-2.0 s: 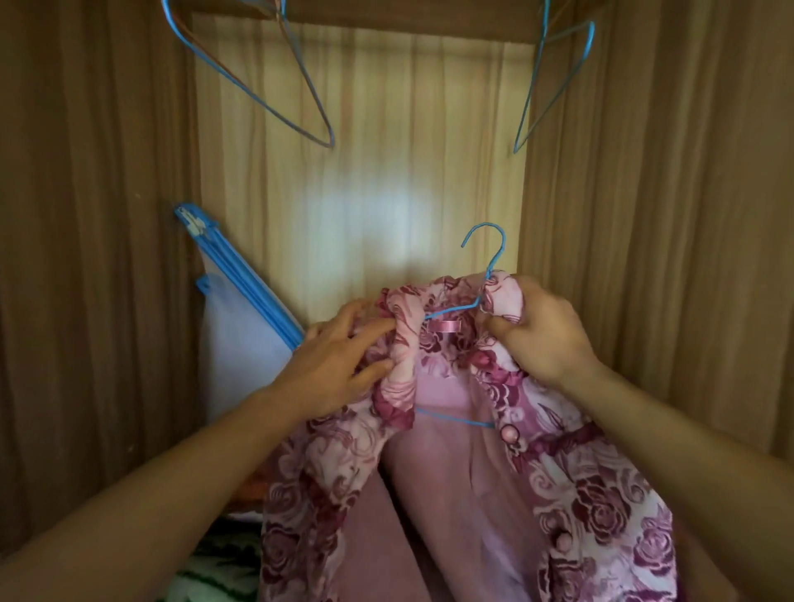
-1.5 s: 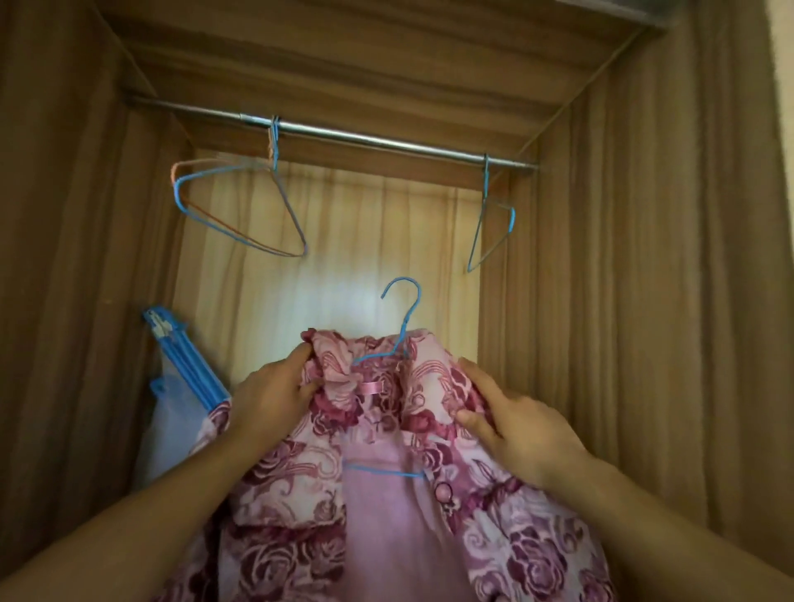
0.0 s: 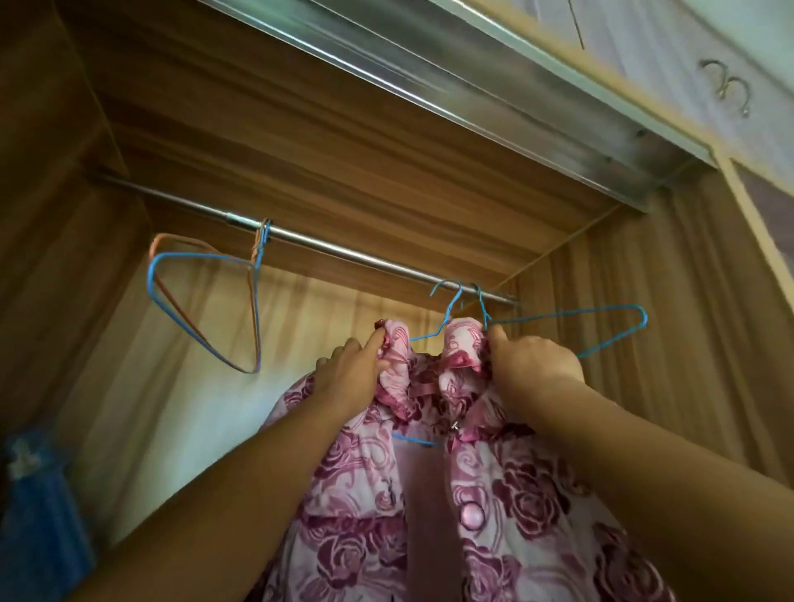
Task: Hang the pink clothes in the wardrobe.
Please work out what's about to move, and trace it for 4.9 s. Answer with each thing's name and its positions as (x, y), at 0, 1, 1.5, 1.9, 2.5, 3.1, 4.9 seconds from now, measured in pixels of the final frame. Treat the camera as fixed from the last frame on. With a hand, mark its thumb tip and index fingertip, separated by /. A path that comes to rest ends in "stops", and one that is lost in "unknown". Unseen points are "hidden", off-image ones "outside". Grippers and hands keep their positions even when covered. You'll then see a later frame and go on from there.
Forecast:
pink floral jacket: (447, 484) (476, 465) (472, 476) (466, 492) (478, 527) (467, 513) outside
left hand: (387, 357)/(380, 332) (419, 356)/(403, 338) (410, 363)/(411, 358) (417, 394)/(427, 385) (421, 436)/(368, 390) (406, 452)/(410, 406) outside
right hand: (503, 352)/(496, 330) (496, 332)/(492, 319) (462, 340)/(458, 328) (454, 383)/(463, 381) (517, 483)/(527, 443) (473, 406)/(473, 404) outside

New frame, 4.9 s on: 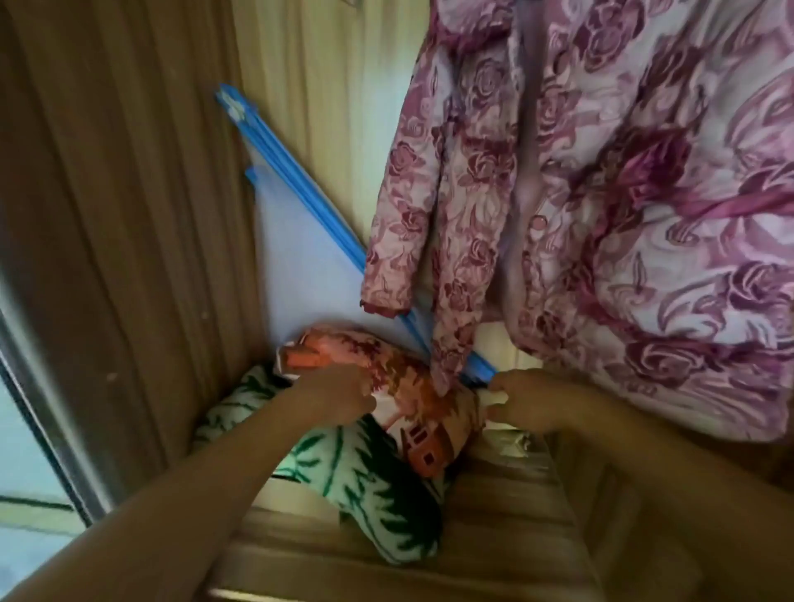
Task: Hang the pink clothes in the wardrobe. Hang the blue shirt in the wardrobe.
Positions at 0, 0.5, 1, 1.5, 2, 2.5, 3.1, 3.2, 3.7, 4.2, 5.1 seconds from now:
left hand: (373, 400)/(366, 397) (446, 543)/(434, 538) outside outside unknown
right hand: (482, 409)/(494, 401) (547, 583)/(568, 564) outside unknown

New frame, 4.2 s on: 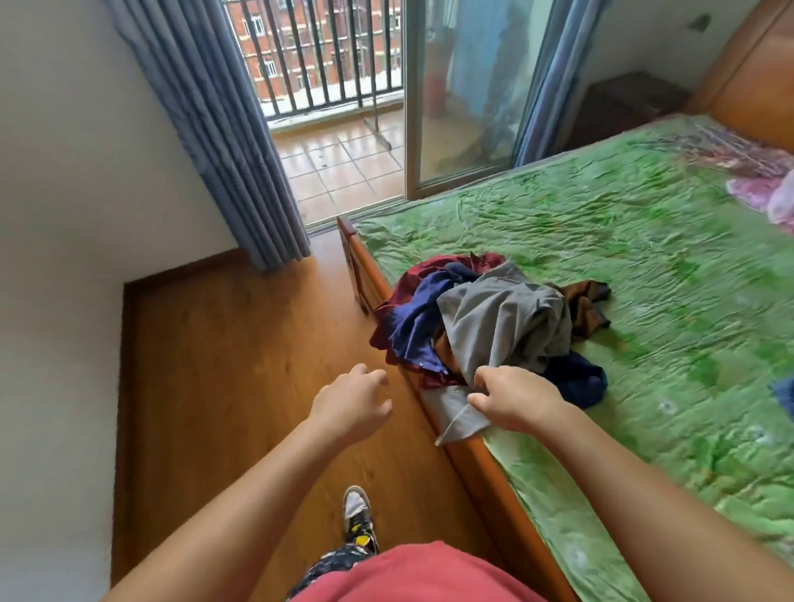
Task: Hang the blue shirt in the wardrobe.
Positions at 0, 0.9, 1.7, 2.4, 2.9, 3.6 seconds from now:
dark red garment: (407, 288) (407, 288) (407, 288) (407, 288) (407, 288) (469, 277)
grey trousers: (502, 320) (502, 320) (502, 320) (502, 320) (524, 319) (522, 331)
left hand: (394, 394)/(392, 377) (422, 260)/(428, 255) (429, 247)/(435, 251) (425, 261)/(433, 263) (429, 279)/(439, 280) (434, 273)/(435, 275)
right hand: (470, 392)/(483, 393) (483, 275)/(493, 279) (460, 262)/(463, 267) (467, 270)/(467, 270) (457, 289)/(466, 290) (436, 294)/(451, 294)

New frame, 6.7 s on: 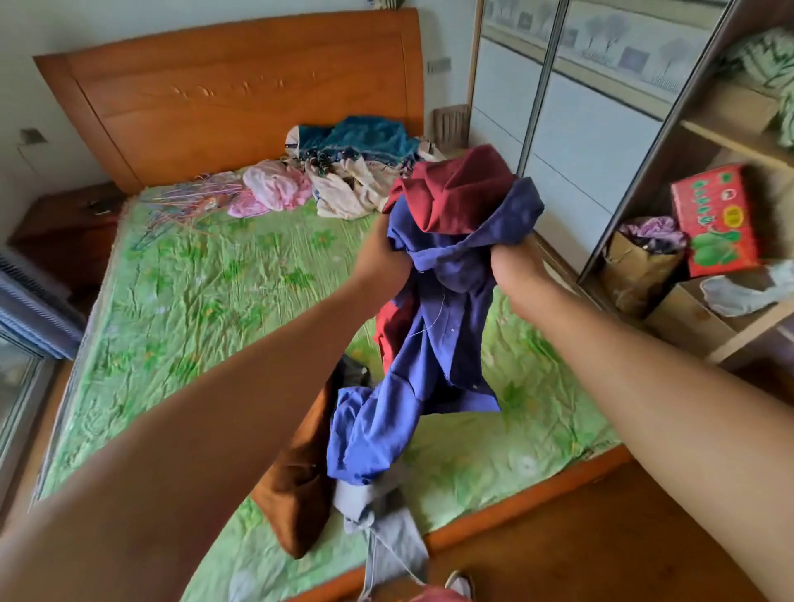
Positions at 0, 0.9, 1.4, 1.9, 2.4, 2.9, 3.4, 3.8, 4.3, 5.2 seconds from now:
blue button-up shirt: (428, 335) (452, 346) (432, 318) (385, 358) (321, 364) (319, 382) (445, 396) (697, 431) outside outside
dark red garment: (449, 192) (452, 373) stops
left hand: (412, 254)/(418, 236) (404, 269)/(423, 265) (398, 159)/(416, 147) (346, 320)/(328, 304) (349, 315)/(346, 333) (365, 244)/(370, 255) (495, 275)/(508, 290) outside outside outside
right hand: (489, 240)/(487, 243) (491, 279)/(487, 285) (418, 295)/(430, 298) (381, 256)/(381, 264) (314, 239)/(324, 230) (344, 347)/(378, 323) (580, 287)/(571, 295) (715, 432)/(730, 410) outside outside

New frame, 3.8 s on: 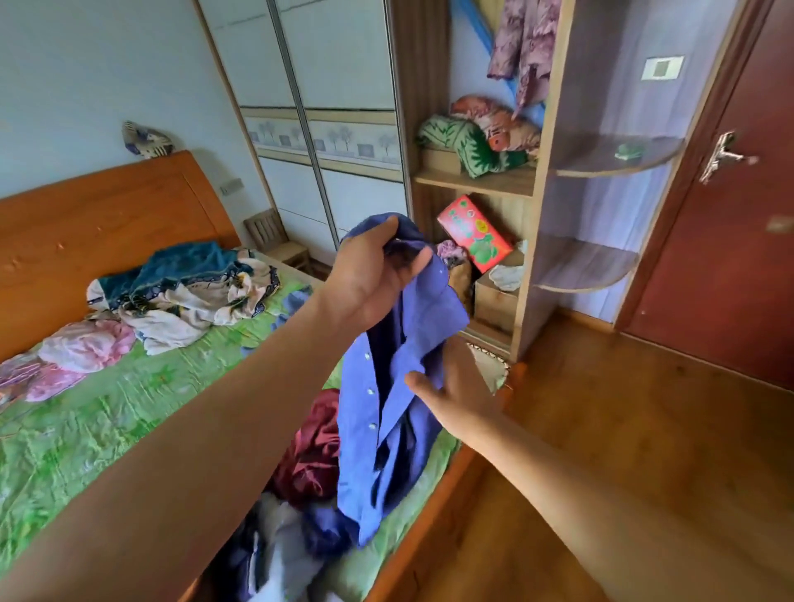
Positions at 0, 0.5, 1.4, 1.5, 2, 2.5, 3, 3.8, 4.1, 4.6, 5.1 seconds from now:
blue button-up shirt: (395, 372) (544, 340) (585, 251) (589, 246) (581, 227) (563, 240) (538, 220) (523, 173) (526, 158) (515, 148) (472, 131)
left hand: (393, 228)/(416, 242) (493, 193)/(511, 204) (587, 216)/(598, 174) (587, 210)/(601, 182) (559, 157)/(566, 156) (486, 208)/(484, 200) (464, 197)/(470, 198) (468, 159)/(471, 162) (475, 146)/(481, 144) (465, 134)/(472, 130) (444, 128)/(454, 122)
right hand: (405, 368)/(423, 351) (589, 282)/(585, 279) (603, 171)/(609, 165) (603, 169)/(611, 162) (640, 243)/(642, 228) (629, 211)/(627, 197) (592, 178)/(584, 177) (537, 132)/(534, 131) (532, 123)/(529, 120) (519, 115)/(517, 112) (480, 116)/(483, 108)

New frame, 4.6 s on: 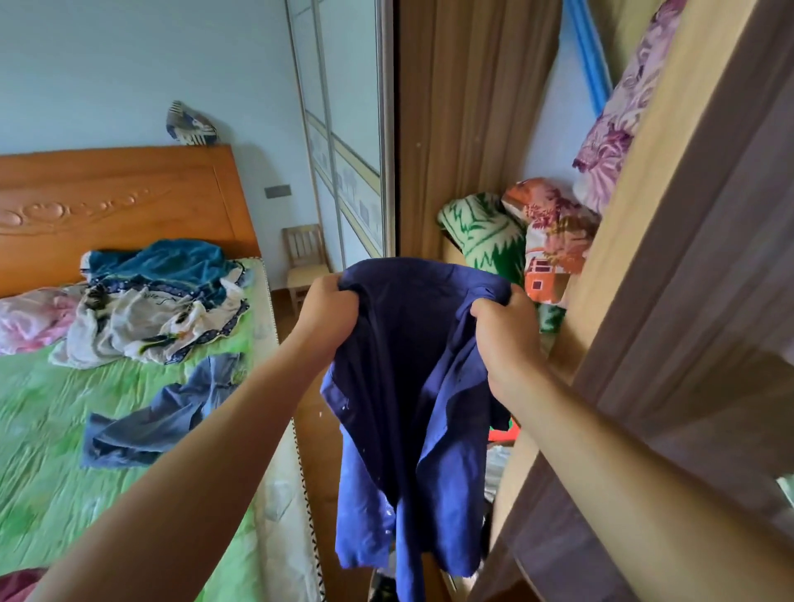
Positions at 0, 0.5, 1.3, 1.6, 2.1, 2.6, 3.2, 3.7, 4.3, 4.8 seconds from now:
blue button-up shirt: (412, 403) (419, 281) (458, 175) (466, 129) (488, 58) (493, 160) (498, 220) (498, 220) hidden hidden
left hand: (343, 306)/(368, 300) (402, 244)/(419, 241) (480, 134)/(491, 143) (509, 85)/(518, 95) outside (530, 99)/(536, 107) (521, 164)/(524, 162) outside outside outside
right hand: (483, 314)/(474, 308) (469, 248)/(477, 236) (556, 150)/(553, 139) (584, 90)/(569, 86) outside (617, 116)/(605, 118) (535, 153)/(561, 154) outside outside outside

